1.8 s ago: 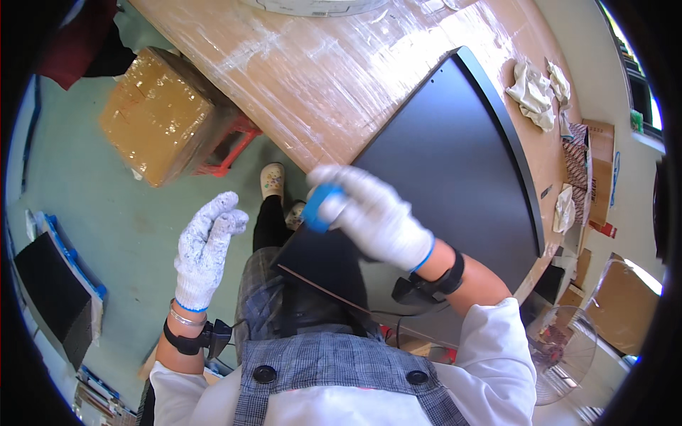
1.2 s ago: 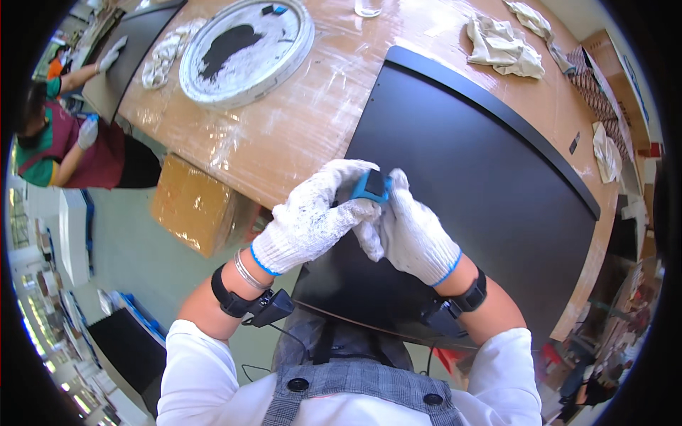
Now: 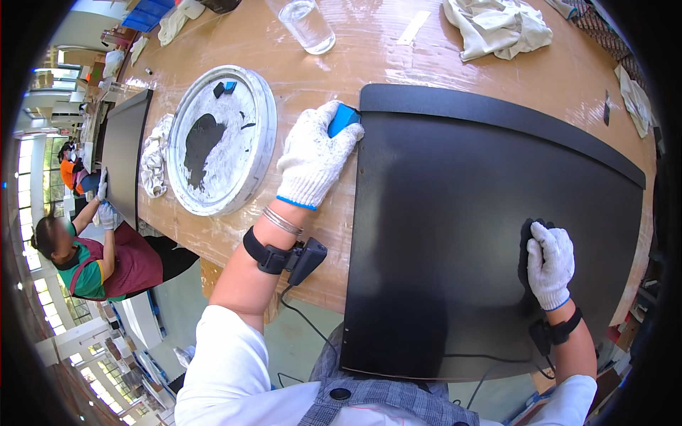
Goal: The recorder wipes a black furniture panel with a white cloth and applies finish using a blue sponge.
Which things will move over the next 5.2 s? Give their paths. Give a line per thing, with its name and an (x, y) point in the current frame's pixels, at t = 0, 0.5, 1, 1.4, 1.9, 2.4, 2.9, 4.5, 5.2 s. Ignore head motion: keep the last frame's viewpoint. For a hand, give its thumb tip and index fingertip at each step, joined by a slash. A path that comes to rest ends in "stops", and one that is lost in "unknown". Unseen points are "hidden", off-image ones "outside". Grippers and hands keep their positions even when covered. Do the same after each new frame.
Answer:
blue sponge with black tip: (343, 119) (342, 125) (342, 118) (344, 120) (344, 122) (344, 120) (342, 126) (354, 280) (202, 119)
left hand: (358, 131)/(332, 108) (355, 133)/(328, 111) (359, 125)/(333, 106) (363, 128)/(334, 108) (362, 129)/(335, 110) (362, 129)/(335, 109) (353, 131)/(330, 109) (346, 299)/(339, 262) (253, 242)/(246, 226)
right hand: (532, 240)/(534, 229) (532, 239)/(536, 229) (533, 241)/(536, 229) (534, 241)/(535, 230) (534, 242)/(535, 229) (534, 241)/(536, 229) (535, 241)/(536, 230) (359, 256)/(352, 280) (193, 126)/(207, 101)

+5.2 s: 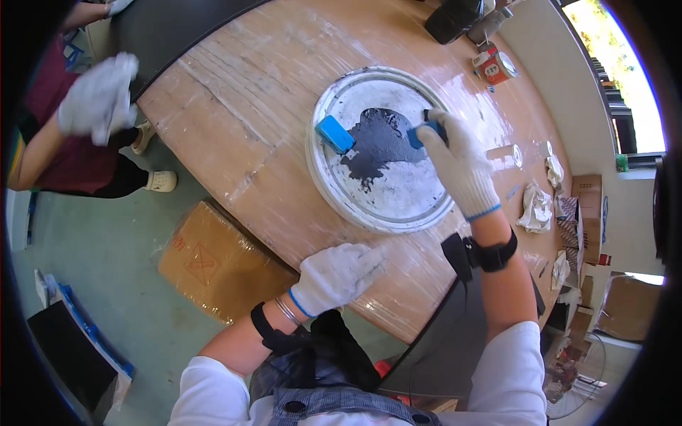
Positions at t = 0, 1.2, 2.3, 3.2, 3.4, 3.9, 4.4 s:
blue sponge with black tip: (424, 134) (390, 123) (393, 138) (544, 322) (531, 300) (423, 156) (418, 141)
left hand: (380, 270)/(381, 252) (376, 282)/(381, 262) (378, 274)/(382, 254) (398, 284)/(401, 271) (404, 280)/(409, 270) (412, 290)/(415, 274) (413, 293)/(415, 277)
right hand: (424, 135)/(435, 124) (386, 114)/(401, 109) (391, 139)/(397, 120) (553, 317)/(543, 315) (545, 296)/(534, 290) (425, 164)/(426, 139) (424, 144)/(418, 124)

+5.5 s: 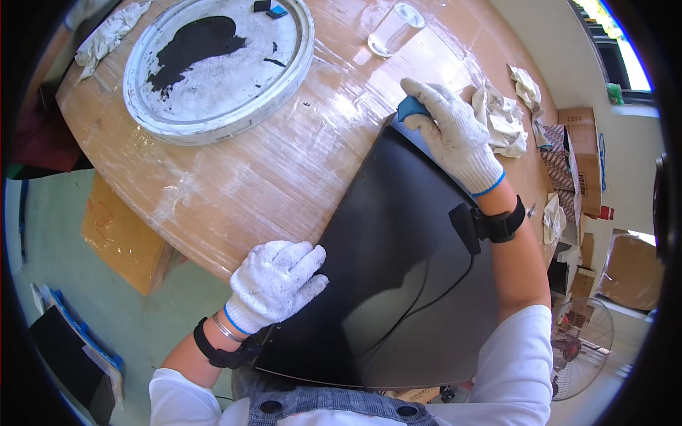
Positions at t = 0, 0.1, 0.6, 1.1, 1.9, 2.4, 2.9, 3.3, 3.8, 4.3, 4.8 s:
blue sponge with black tip: (409, 109) (404, 111) (395, 114) (410, 91) (420, 96) (446, 128) (482, 169) (484, 175) (493, 188) (480, 175) (491, 189)
left hand: (320, 280)/(321, 253) (321, 280)/(321, 254) (320, 281)/(320, 256) (320, 282)/(321, 255) (317, 280)/(320, 256) (313, 279)/(318, 256) (308, 276)/(314, 254) (301, 271)/(310, 253) (292, 265)/(302, 249) (286, 263)/(295, 248) (272, 307)/(283, 280)
right hand: (414, 121)/(410, 85) (408, 120)/(400, 86) (403, 121)/(389, 88) (410, 103)/(399, 72) (416, 101)/(409, 80) (443, 128)/(442, 107) (476, 164)/(479, 147) (486, 178)/(489, 160) (493, 189)/(496, 176) (483, 178)/(484, 165) (495, 193)/(496, 184)

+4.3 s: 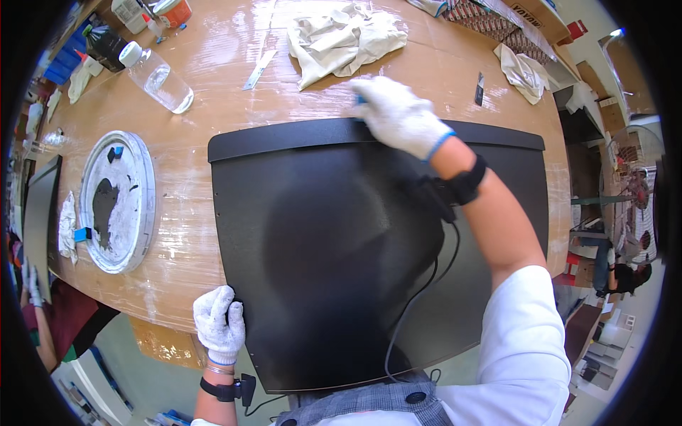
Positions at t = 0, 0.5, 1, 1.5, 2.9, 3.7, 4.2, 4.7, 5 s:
blue sponge with black tip: (361, 104) (393, 104) (415, 102) (448, 105) (534, 124) (535, 130) (537, 137) (537, 133) (538, 145)
left hand: (236, 305)/(229, 292) (250, 341)/(234, 319) (374, 347)/(361, 330) (392, 297)/(381, 268) (369, 296)/(360, 268) (368, 295)/(356, 269) stops
right hand: (363, 106)/(359, 91) (399, 105)/(397, 95) (425, 106)/(419, 88) (456, 110)/(449, 100) (533, 125)/(529, 114) (537, 132)/(534, 120) (538, 138)/(537, 126) (538, 134)/(537, 123) (539, 145)/(538, 135)

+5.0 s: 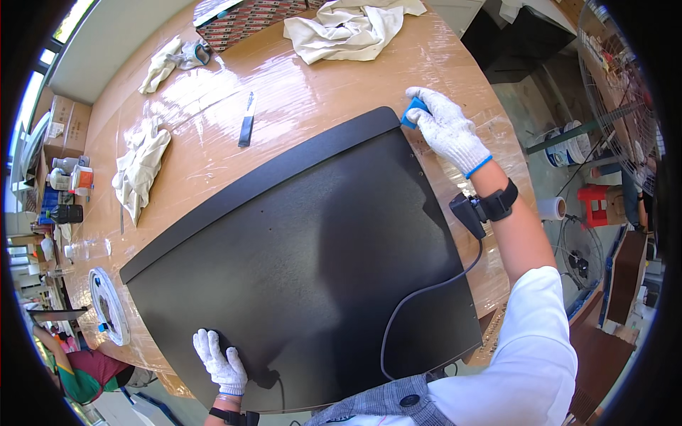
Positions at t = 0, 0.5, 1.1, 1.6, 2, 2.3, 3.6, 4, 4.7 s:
blue sponge with black tip: (413, 111) (414, 106) (441, 130) (433, 133) (427, 127) (421, 130) (423, 126) stops
right hand: (413, 111)/(410, 93) (412, 109)/(413, 90) (456, 132)/(432, 119) (452, 134)/(435, 125) (432, 130)/(427, 122) (417, 139)/(429, 122) (415, 135)/(427, 122) (414, 135)/(427, 124) (425, 132)/(429, 117)

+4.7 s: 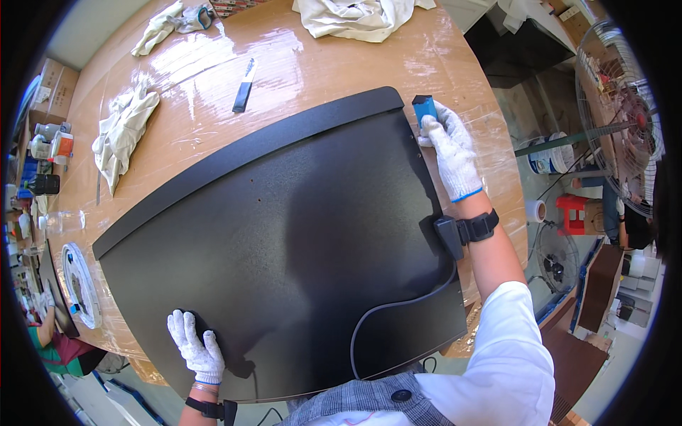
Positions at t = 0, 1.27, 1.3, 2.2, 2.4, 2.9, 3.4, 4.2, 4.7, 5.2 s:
blue sponge with black tip: (424, 110) (425, 103) (423, 105) (407, 104) (386, 110) (423, 100) (364, 114) (299, 143) (211, 179) (161, 210)
right hand: (425, 117)/(428, 104) (425, 113)/(431, 88) (424, 114)/(429, 89) (414, 111)/(402, 88) (400, 117)/(384, 91) (429, 111)/(427, 78) (374, 124)/(360, 97) (308, 148)/(291, 123) (227, 183)/(204, 161) (175, 213)/(149, 197)

